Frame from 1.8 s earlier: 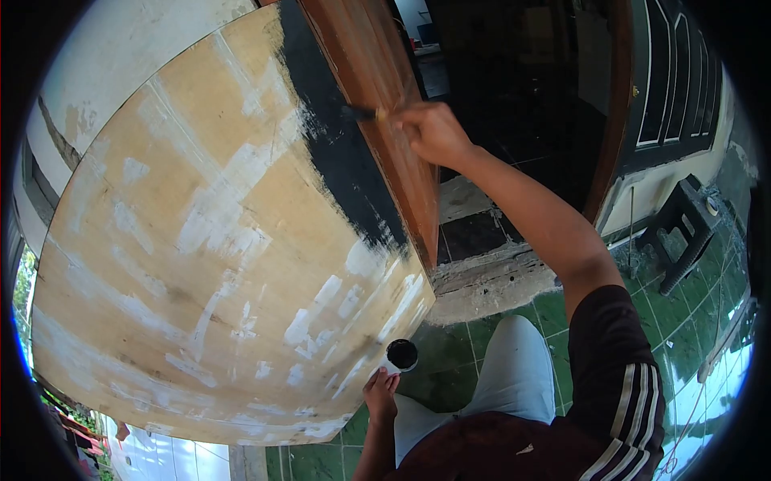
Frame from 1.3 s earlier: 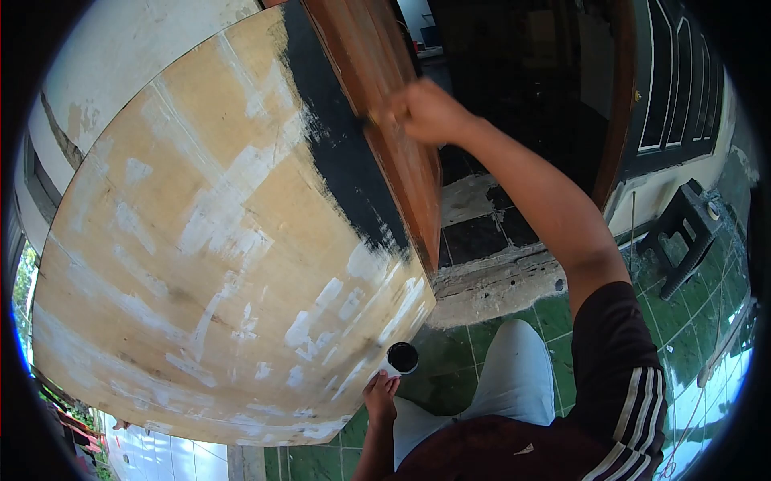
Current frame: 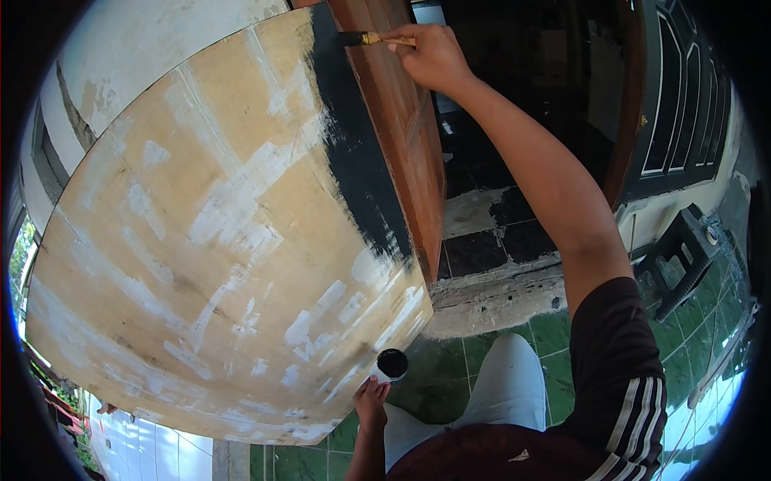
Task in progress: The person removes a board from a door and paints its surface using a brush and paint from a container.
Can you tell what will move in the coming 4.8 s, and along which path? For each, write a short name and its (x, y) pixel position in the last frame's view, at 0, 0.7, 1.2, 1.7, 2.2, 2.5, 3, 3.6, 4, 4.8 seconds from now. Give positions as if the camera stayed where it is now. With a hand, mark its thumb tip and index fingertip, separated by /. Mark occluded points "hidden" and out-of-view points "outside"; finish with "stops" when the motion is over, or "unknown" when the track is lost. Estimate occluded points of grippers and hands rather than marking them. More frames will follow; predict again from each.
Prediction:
paintbrush with red-tipped wooden handle: (379, 38) (380, 65) (367, 60) (351, 85) (364, 99) (367, 106) (360, 115) (391, 196) (410, 240) (413, 247)
small cup of black paint: (390, 366) (391, 368) (387, 370) (387, 369) (388, 374) (384, 375) (382, 373) (384, 379) stops
left hand: (373, 378)/(379, 376) (372, 380)/(378, 379) (368, 380)/(375, 379) (368, 379)/(374, 378) (370, 385)/(376, 383) (367, 386)/(372, 384) (365, 386)/(371, 384) (366, 390)/(372, 389) stops
right hand: (395, 48)/(387, 42) (397, 57)/(385, 55) (395, 75)/(376, 64) (373, 101)/(354, 88) (392, 116)/(378, 107) (392, 128)/(379, 117) (372, 132)/(367, 127) (406, 218)/(393, 202) (419, 252)/(411, 240) (421, 262)/(413, 250)

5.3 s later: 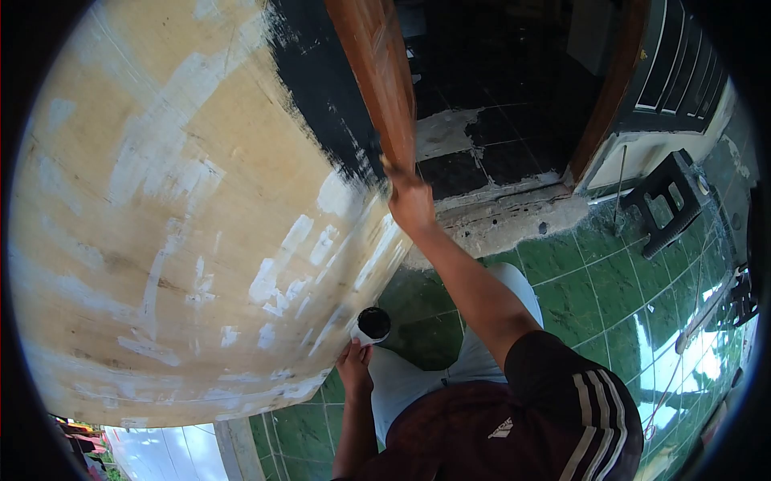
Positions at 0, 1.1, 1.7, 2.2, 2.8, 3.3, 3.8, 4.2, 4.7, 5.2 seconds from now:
paintbrush with red-tipped wooden handle: (387, 166) (396, 197) (383, 173) (396, 188) outside outside (359, 64) hidden outside (389, 139)
small cup of black paint: (372, 326) (383, 318) (377, 320) (377, 317) (373, 315) (370, 314) (368, 316) (380, 311) (387, 318) (384, 309)
left hand: (353, 341)/(359, 338) (364, 331)/(372, 329) (360, 334)/(367, 333) (358, 330)/(366, 329) (356, 330)/(364, 327) (353, 329)/(361, 326) (353, 330)/(360, 327) (363, 325)/(369, 324) (365, 334)/(373, 331) (364, 321)/(369, 316)
right hand: (398, 185)/(387, 170) (405, 210)/(395, 196) (393, 180)/(382, 171) (407, 193)/(405, 186) outside outside (371, 55)/(369, 58) unknown

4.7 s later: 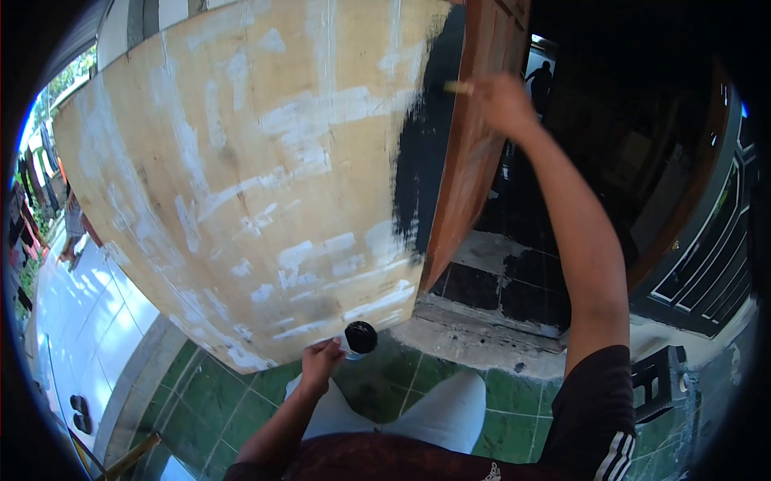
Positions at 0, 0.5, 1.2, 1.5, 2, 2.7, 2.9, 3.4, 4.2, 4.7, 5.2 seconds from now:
paintbrush with red-tipped wooden handle: (460, 88) (439, 220) (411, 285) (402, 316) (380, 339) (401, 328) (400, 328) (423, 293) (487, 143) (446, 181) (441, 151)
small cup of black paint: (359, 340) (359, 336) (357, 338) (357, 349) (371, 341) (390, 331) (389, 329) (395, 302) (406, 298) (396, 351) (374, 354)
left hand: (336, 339)/(342, 344) (339, 335)/(345, 335) (343, 330)/(348, 332) (341, 342)/(344, 343) (357, 336)/(357, 337) (375, 329)/(377, 330) (373, 328)/(375, 328) (375, 305)/(376, 304) (380, 301)/(382, 300) (377, 356)/(379, 356) (353, 358)/(357, 359)
right hand: (471, 87)/(473, 85) (453, 209)/(448, 206) (419, 292)/(420, 286) (410, 315)/(412, 312) (384, 339)/(385, 337) (405, 328)/(406, 326) (407, 327)/(407, 325) (431, 296)/(432, 294) (497, 149)/(493, 144) (456, 180)/(455, 183) (448, 149)/(446, 145)

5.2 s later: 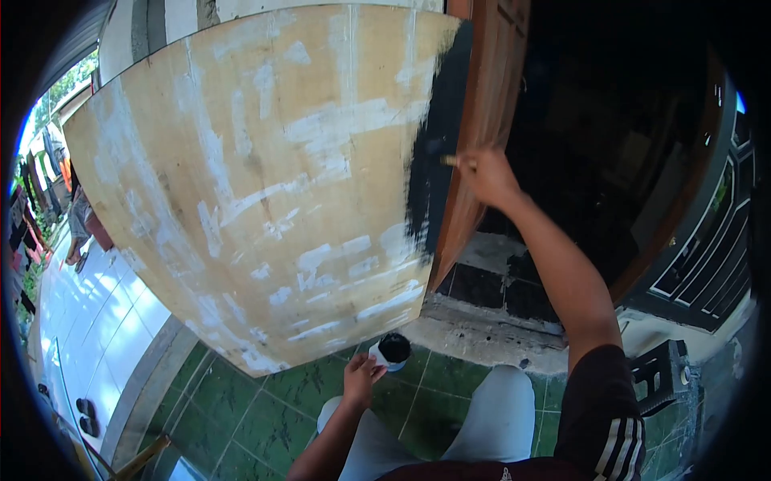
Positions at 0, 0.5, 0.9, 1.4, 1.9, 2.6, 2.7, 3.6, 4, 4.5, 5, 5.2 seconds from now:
paintbrush with red-tipped wooden handle: (455, 161) (491, 31) (490, 43) (447, 59) (486, 48) (482, 40) (481, 27) (451, 52) (452, 203) (454, 109) (460, 64) (445, 163)
small cup of black paint: (392, 352) (397, 358) (401, 356) (398, 360) (402, 366) (398, 368) (399, 369) (401, 372) stops
left hand: (372, 356)/(375, 357) (381, 363)/(381, 363) (385, 361)/(387, 361) (382, 365)/(385, 366) (385, 369)/(387, 371) (383, 372)/(386, 374) (383, 373)/(386, 374) stops
right hand: (462, 159)/(460, 155) (497, 37)/(498, 33) (497, 49)/(499, 47) (455, 61)/(456, 57) (492, 52)/(494, 49) (492, 44)/(493, 43) (488, 36)/(488, 34) (459, 53)/(460, 51) (459, 201)/(459, 198) (464, 113)/(466, 113) (468, 73)/(469, 72) (451, 169)/(454, 171)

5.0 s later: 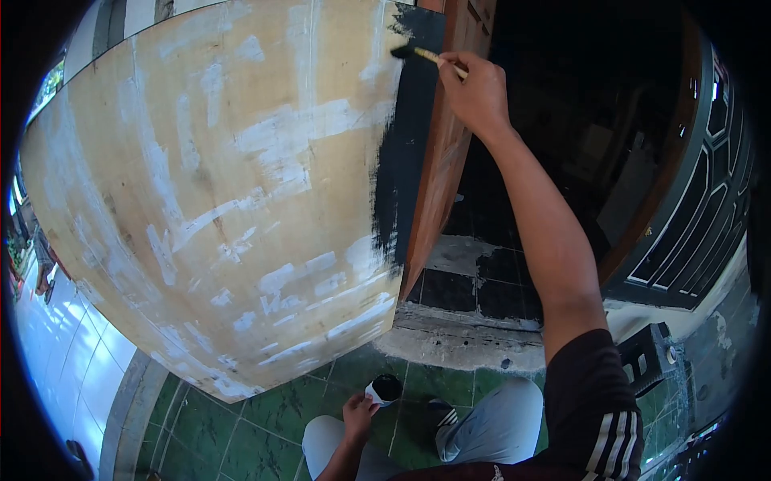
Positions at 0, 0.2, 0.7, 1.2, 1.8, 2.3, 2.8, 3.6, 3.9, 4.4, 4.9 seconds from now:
paintbrush with red-tipped wooden handle: (432, 58) (414, 168) (446, 24) (409, 229) (401, 275) (399, 213) (412, 352) (394, 347) (388, 344) (401, 332) (429, 312)
small cup of black paint: (384, 390) (385, 391) (380, 390) (378, 393) (372, 393) (373, 394) (364, 390) (377, 344) (380, 348) (376, 331) (388, 294)
left hand: (368, 395)/(371, 395) (369, 397)/(371, 398) (364, 395)/(368, 395) (362, 398)/(365, 398) (355, 400)/(360, 399) (356, 400)/(359, 401) (348, 396)/(351, 396) (356, 358)/(361, 355) (363, 359)/(369, 357) (352, 337)/(357, 336) (362, 299)/(367, 300)
right hand: (442, 67)/(442, 66) (421, 174)/(425, 175) (458, 33)/(460, 30) (417, 228)/(418, 226) (407, 277)/(409, 279) (407, 220)/(411, 224) (427, 356)/(425, 357) (394, 351)/(396, 345) (384, 346)/(387, 340) (399, 336)/(407, 333) (430, 316)/(432, 306)

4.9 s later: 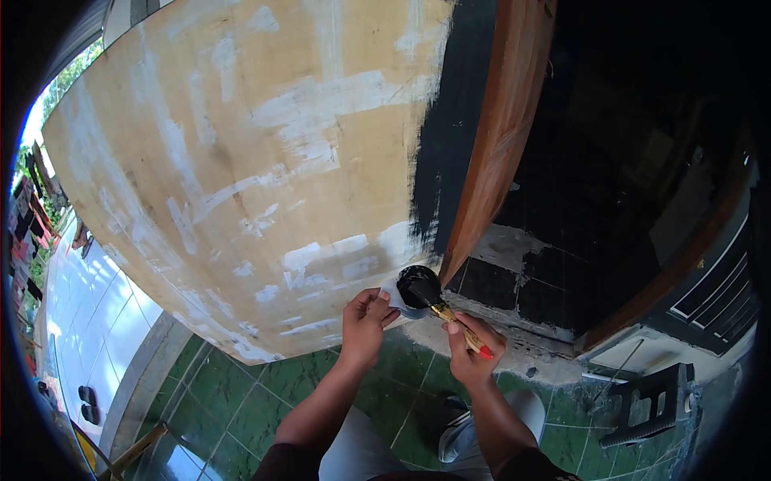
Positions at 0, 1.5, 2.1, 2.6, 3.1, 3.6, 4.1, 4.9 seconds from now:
paintbrush with red-tipped wooden handle: (453, 321) outside outside outside outside outside outside outside
small cup of black paint: (414, 291) (432, 284) (413, 329) (201, 336) (250, 132) (289, 66) (215, 102) (197, 91)
left hand: (384, 293)/(391, 294) (385, 310)/(400, 319) (353, 372)/(372, 375) (104, 356)/(157, 377) (137, 140)/(174, 180) (219, 50)/(234, 87) (167, 91)/(182, 118) (153, 90)/(169, 116)
right hand: (453, 326)/(458, 315) outside outside outside outside outside outside outside

